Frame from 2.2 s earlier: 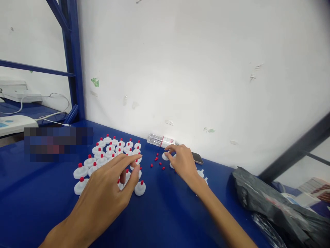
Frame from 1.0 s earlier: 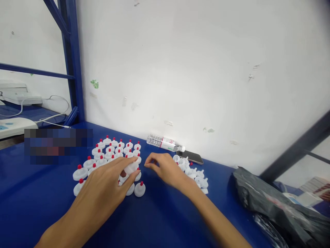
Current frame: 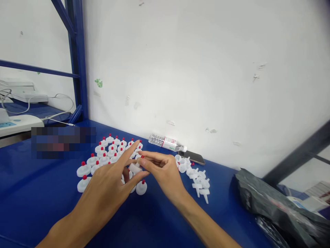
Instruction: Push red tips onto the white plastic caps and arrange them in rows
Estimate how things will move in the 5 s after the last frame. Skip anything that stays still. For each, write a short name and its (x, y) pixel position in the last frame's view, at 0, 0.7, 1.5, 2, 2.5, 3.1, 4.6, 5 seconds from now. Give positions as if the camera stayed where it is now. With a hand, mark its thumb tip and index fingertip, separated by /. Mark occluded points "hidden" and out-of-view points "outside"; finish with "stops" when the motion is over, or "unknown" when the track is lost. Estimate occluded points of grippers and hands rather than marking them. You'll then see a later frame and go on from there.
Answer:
white plastic nozzle cap: (135, 168) (144, 174) stops
white plastic nozzle cap: hidden (175, 165) (174, 163) (146, 172) (144, 171) (143, 173) (161, 168) (151, 180)
small red tip: (143, 157) (145, 162) (147, 169) stops
small red tip: hidden hidden hidden hidden hidden (160, 163) (160, 161) (152, 172)
left hand: (147, 168)/(135, 142) (138, 161)/(137, 143) (141, 164)/(141, 153) (144, 177)/(149, 167) (143, 174)/(145, 162) (141, 176)/(144, 168) (144, 169)/(146, 162) (137, 167)/(141, 166)
right hand: (138, 159)/(136, 152) (144, 169)/(139, 168) (175, 159)/(174, 162) (161, 159)/(156, 164) (164, 168)/(163, 170) (162, 169)/(159, 165) (159, 165)/(158, 165) (150, 174)/(149, 173)

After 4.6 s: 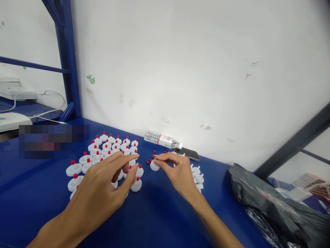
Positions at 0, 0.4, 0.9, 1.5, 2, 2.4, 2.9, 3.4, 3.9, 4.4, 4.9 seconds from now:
white plastic nozzle cap: (155, 165) (146, 177) (148, 179) stops
white plastic nozzle cap: hidden (174, 156) (175, 156) (176, 156) (152, 173) (149, 170) (147, 171) (142, 173) (140, 175) (143, 175) (154, 170)
small red tip: (154, 158) (146, 169) (149, 173) stops
left hand: (137, 166)/(139, 159) (129, 164)/(134, 163) (132, 165)/(136, 165) (133, 165)/(136, 165) (141, 178)/(141, 167) (141, 174)/(141, 161) (143, 177)/(144, 160) (140, 175)/(141, 161) (138, 177)/(142, 161) (145, 177)/(145, 159) (139, 168)/(142, 160)
right hand: (153, 161)/(152, 161) (145, 171)/(144, 170) (170, 152)/(169, 157) (177, 157)/(179, 157) (143, 174)/(146, 162) (168, 149)/(162, 158) (173, 165)/(170, 165) (146, 163)/(146, 164) (142, 169)/(141, 170) (145, 167)/(143, 160) (152, 165)/(149, 162)

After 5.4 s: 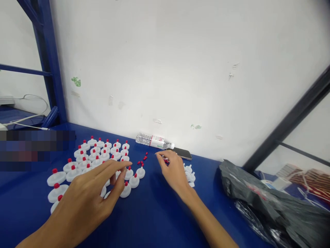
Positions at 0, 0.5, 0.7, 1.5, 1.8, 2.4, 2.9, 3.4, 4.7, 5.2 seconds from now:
white plastic nozzle cap: (141, 172) (141, 172) (141, 172) (141, 172) (138, 173) (128, 179) stops
white plastic nozzle cap: hidden hidden hidden (163, 157) (163, 157) (163, 157) (163, 157) (164, 157) (151, 155) (132, 179)
small red tip: hidden hidden hidden (139, 165) (139, 166) (129, 172) stops
left hand: (124, 173)/(130, 166) (125, 173)/(131, 167) (127, 173)/(132, 169) (126, 174)/(132, 170) (124, 173)/(131, 170) (117, 168)/(124, 164) (117, 168)/(124, 165) (118, 168)/(124, 165) (125, 172)/(129, 159) (129, 179)/(134, 174)
right hand: (159, 155)/(154, 154) (148, 168)/(147, 166) (150, 168)/(147, 171) (141, 167)/(136, 168) (141, 168)/(136, 168) (131, 173)/(126, 173) (165, 155)/(161, 150) (169, 160)/(163, 157) (155, 159)/(157, 159) (146, 164)/(142, 175)

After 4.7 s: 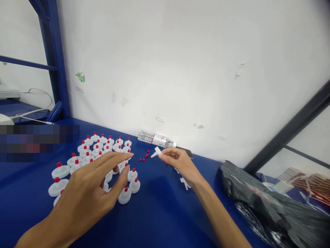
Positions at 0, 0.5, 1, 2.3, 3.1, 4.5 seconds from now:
white plastic nozzle cap: (157, 152) (139, 175) (125, 175) (123, 179) (118, 178) (114, 181)
small red tip: hidden hidden (165, 160) (134, 169) hidden (116, 174)
left hand: (129, 168)/(133, 155) (133, 175)/(138, 171) (131, 169)/(135, 166) (139, 180)/(136, 160) (85, 163)/(110, 158) (96, 165)/(115, 164)
right hand: (158, 157)/(159, 157) (150, 161)/(145, 171) (169, 162)/(168, 164) (127, 177)/(136, 172) (121, 175)/(120, 174) (180, 156)/(180, 158)

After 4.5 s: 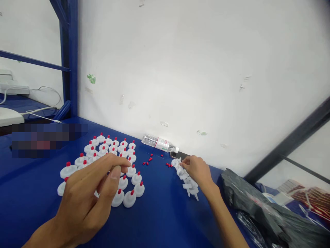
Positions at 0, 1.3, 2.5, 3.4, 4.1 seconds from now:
white plastic nozzle cap: (180, 163) (129, 167) (135, 177) (149, 168) (143, 176)
small red tip: (147, 164) (147, 164) (147, 169) (154, 162) (144, 169)
left hand: (115, 168)/(131, 168) (135, 169)/(134, 159) (139, 179)/(141, 168) (144, 173)/(141, 150) (136, 167)/(138, 154)
right hand: (184, 162)/(184, 165) (151, 167)/(149, 162) (141, 174)/(145, 168) (152, 162)/(152, 162) (141, 171)/(141, 168)

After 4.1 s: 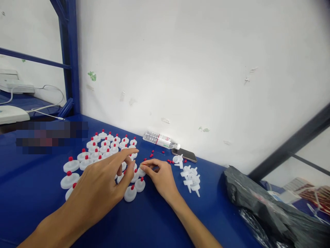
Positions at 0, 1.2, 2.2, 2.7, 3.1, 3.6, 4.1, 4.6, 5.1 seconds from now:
white plastic nozzle cap: hidden (136, 171) (134, 164) (136, 169) (137, 169) (139, 171) (140, 173) (137, 172) (137, 178)
small red tip: hidden hidden hidden (154, 168) (151, 169) (151, 171) (152, 175) (166, 217) (166, 217)
left hand: (132, 161)/(136, 149) (143, 173)/(145, 160) (134, 167)/(140, 158) (139, 171)/(144, 163) (140, 172)/(145, 162) (141, 174)/(149, 165) (141, 175)/(149, 163) (142, 173)/(147, 160) (142, 178)/(145, 164)
right hand: (140, 166)/(139, 163) (140, 167)/(144, 163) (172, 158)/(167, 160) (152, 162)/(148, 163) (149, 165)/(145, 165) (151, 166)/(145, 165) (151, 165)/(146, 163) (157, 153)/(152, 163) (149, 160)/(142, 171)

